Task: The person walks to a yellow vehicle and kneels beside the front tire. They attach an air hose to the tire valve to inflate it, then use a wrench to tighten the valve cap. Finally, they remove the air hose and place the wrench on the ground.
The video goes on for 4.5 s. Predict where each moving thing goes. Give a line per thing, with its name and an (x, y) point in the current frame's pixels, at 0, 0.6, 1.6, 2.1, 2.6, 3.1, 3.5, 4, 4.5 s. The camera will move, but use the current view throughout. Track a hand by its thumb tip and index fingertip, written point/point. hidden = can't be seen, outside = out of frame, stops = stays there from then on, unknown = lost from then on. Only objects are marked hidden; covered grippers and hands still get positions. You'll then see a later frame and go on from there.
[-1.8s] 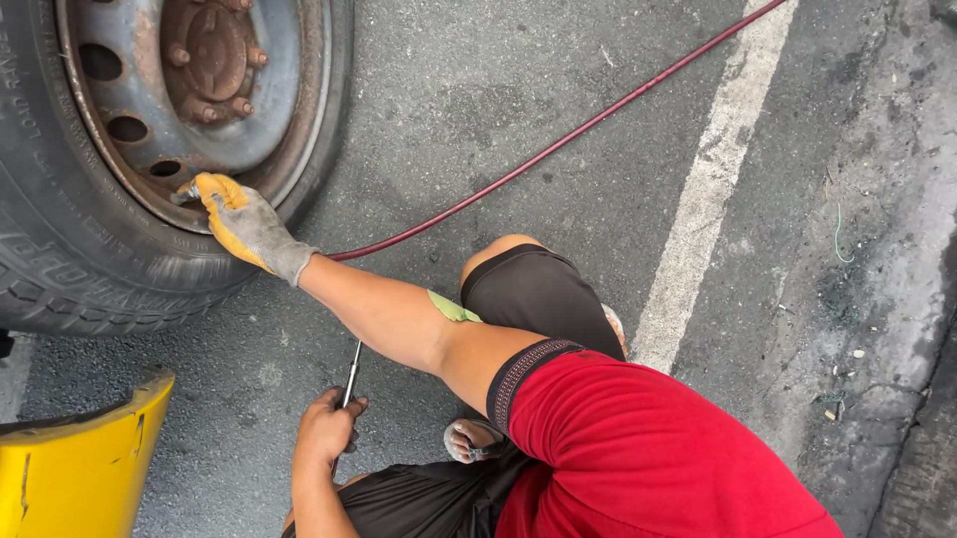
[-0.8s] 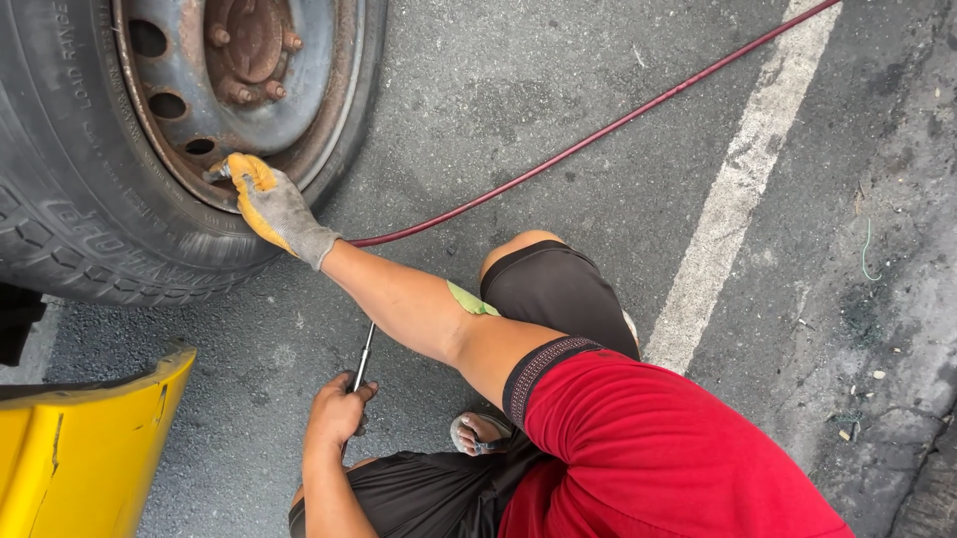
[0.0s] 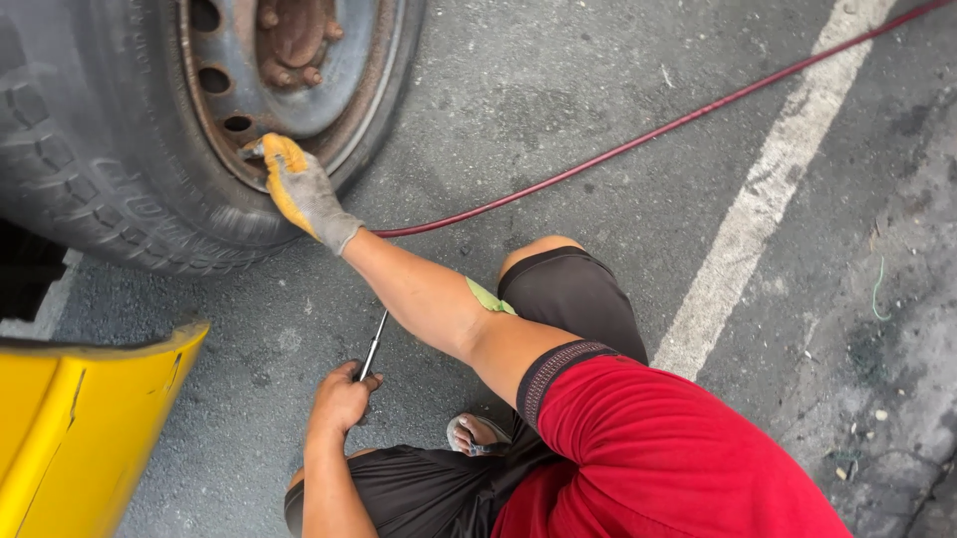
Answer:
red air hose: (598, 157) (574, 173) (560, 180) stops
silver tire pressure gauge: (365, 369) (369, 369) (369, 362) (370, 360) (369, 360) (367, 367) (367, 366) (345, 351) (346, 350)
left hand: (378, 378)/(374, 384) (380, 379)/(372, 372) (384, 361)/(360, 358) (384, 359)/(364, 359) (381, 360)/(361, 356) (378, 372)/(366, 373) (379, 369)/(362, 368) (350, 352)/(340, 346) (348, 354)/(345, 346)
right hand: (270, 140)/(267, 138) (274, 141)/(274, 153) (277, 131)/(278, 157) (279, 131)/(285, 164) stops

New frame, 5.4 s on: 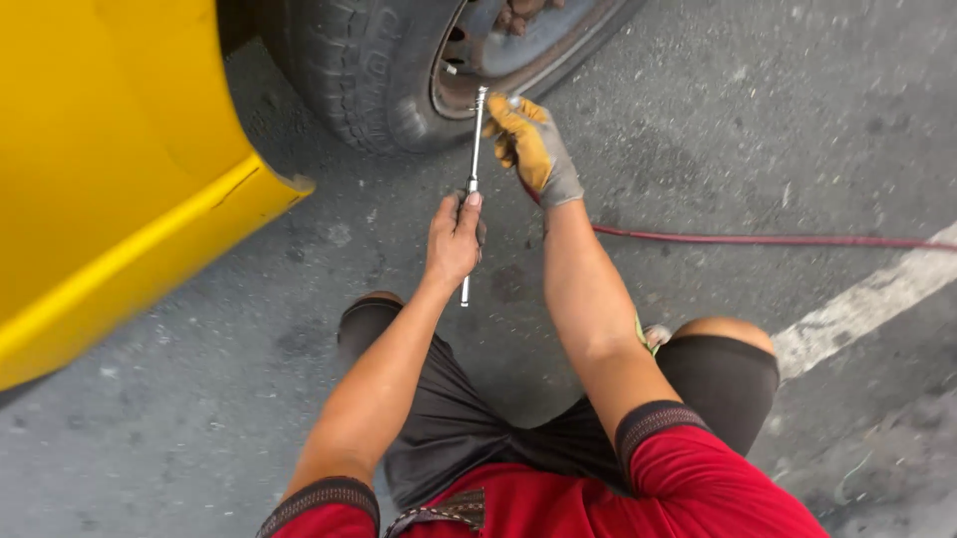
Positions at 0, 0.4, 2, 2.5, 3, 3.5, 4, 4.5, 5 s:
red air hose: (725, 239) (802, 230) (901, 229) (893, 231) (853, 227) (814, 223) (789, 216) (776, 210) (779, 203)
silver tire pressure gauge: (473, 194) (522, 194) (538, 185) (536, 199) (501, 255) (476, 282) (470, 283) (468, 278) (470, 274)
left hand: (474, 200)/(480, 213) (510, 189)/(540, 192) (536, 165)/(541, 178) (528, 170)/(535, 182) (504, 239)/(508, 248) (476, 269)/(482, 280) (470, 268)/(477, 280) (469, 262)/(474, 273) (481, 258)/(480, 277)
right hand: (494, 100)/(483, 110) (489, 100)/(478, 93) (510, 98)/(521, 104) (510, 93)/(514, 93) unknown

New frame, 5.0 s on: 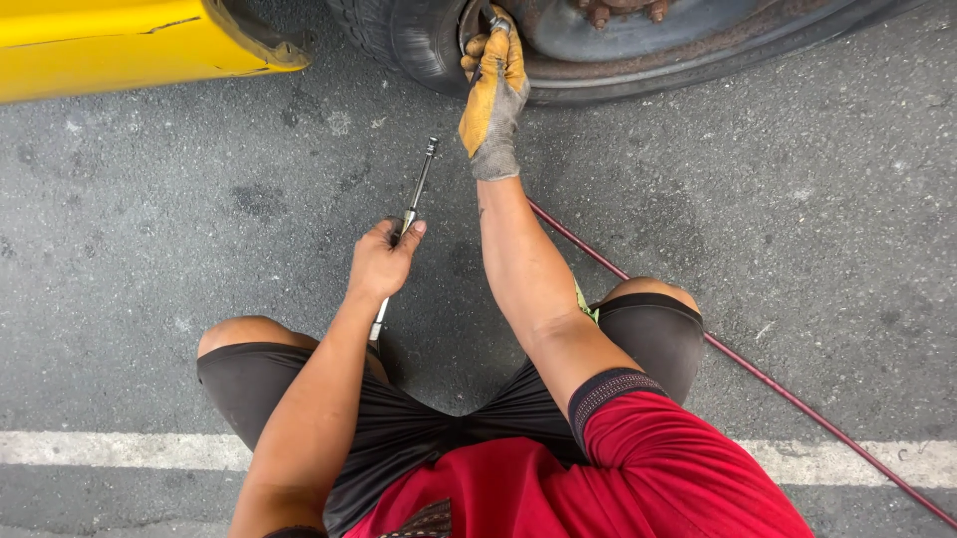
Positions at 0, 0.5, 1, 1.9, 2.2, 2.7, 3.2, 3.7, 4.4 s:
red air hose: (718, 345) (724, 343) (609, 276) (722, 350) (717, 337) (685, 301) (674, 315) (682, 321) (699, 343)
silver tire pressure gauge: (404, 233) (357, 296) (418, 230) (414, 249) (418, 237) (429, 230) (430, 224) (428, 207) (422, 201)
left hand: (421, 225)/(413, 241) (377, 290)/(344, 304) (430, 233)/(412, 256) (422, 256)/(411, 265) (424, 244)/(413, 247) (440, 237)/(431, 227) (433, 231)/(426, 226) (430, 222)/(425, 215) (431, 211)/(423, 210)
right hand: (502, 34)/(497, 12) (505, 24)/(499, 3) (510, 23)/(504, 9) (516, 16)/outside (513, 13)/outside (513, 15)/outside (527, 12)/outside stops

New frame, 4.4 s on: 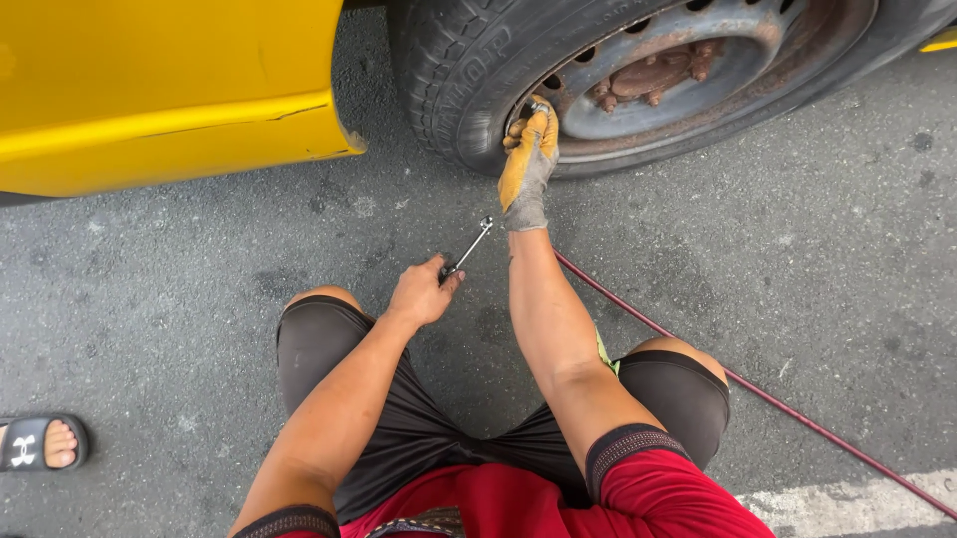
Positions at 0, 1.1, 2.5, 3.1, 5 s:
red air hose: (733, 377) (739, 350) (801, 439) hidden hidden
silver tire pressure gauge: (450, 271) (452, 276) (455, 284) (527, 230) (552, 240)
left hand: (460, 279)/(450, 279) (462, 280)/(452, 282) (462, 287)/(452, 290) (531, 207)/(539, 215) (560, 177)/(564, 176)
right hand: (541, 107)/(533, 100) (544, 111)/(535, 96) (543, 109)/(534, 93) (543, 153)/(535, 148) unknown

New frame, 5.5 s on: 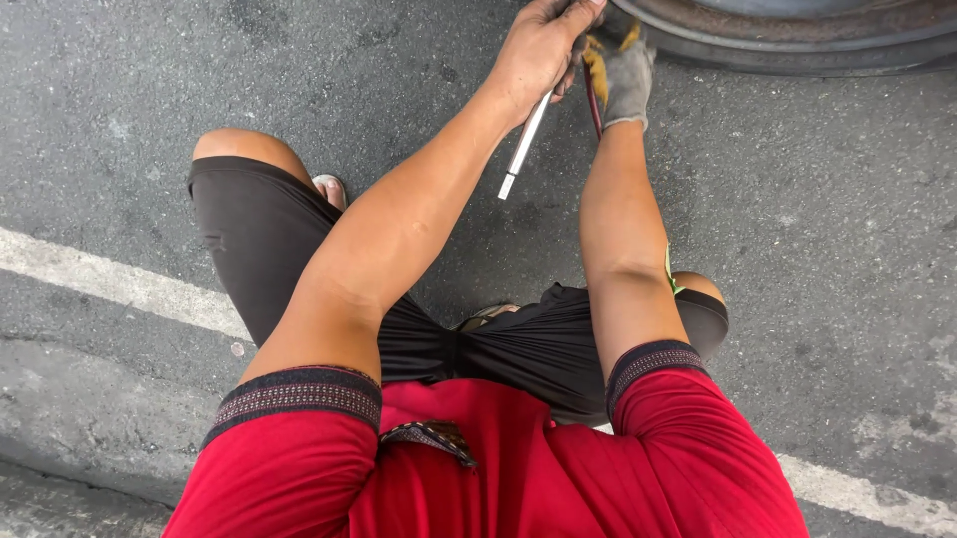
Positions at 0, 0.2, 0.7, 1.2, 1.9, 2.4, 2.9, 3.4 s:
red air hose: (595, 112) (608, 127) (641, 163) stops
silver tire pressure gauge: (544, 90) (538, 87) (431, 74) (437, 70) (423, 66) (430, 71) stops
left hand: outside/(595, 30) outside/(585, 32) (454, 56)/(452, 70) (459, 57)/(440, 82) (448, 51)/(439, 73) (455, 55)/(444, 77) stops
right hand: (590, 44)/(617, 25) (568, 122)/(563, 114) (511, 157)/(525, 156) (582, 25)/(587, 8) outside outside outside outside

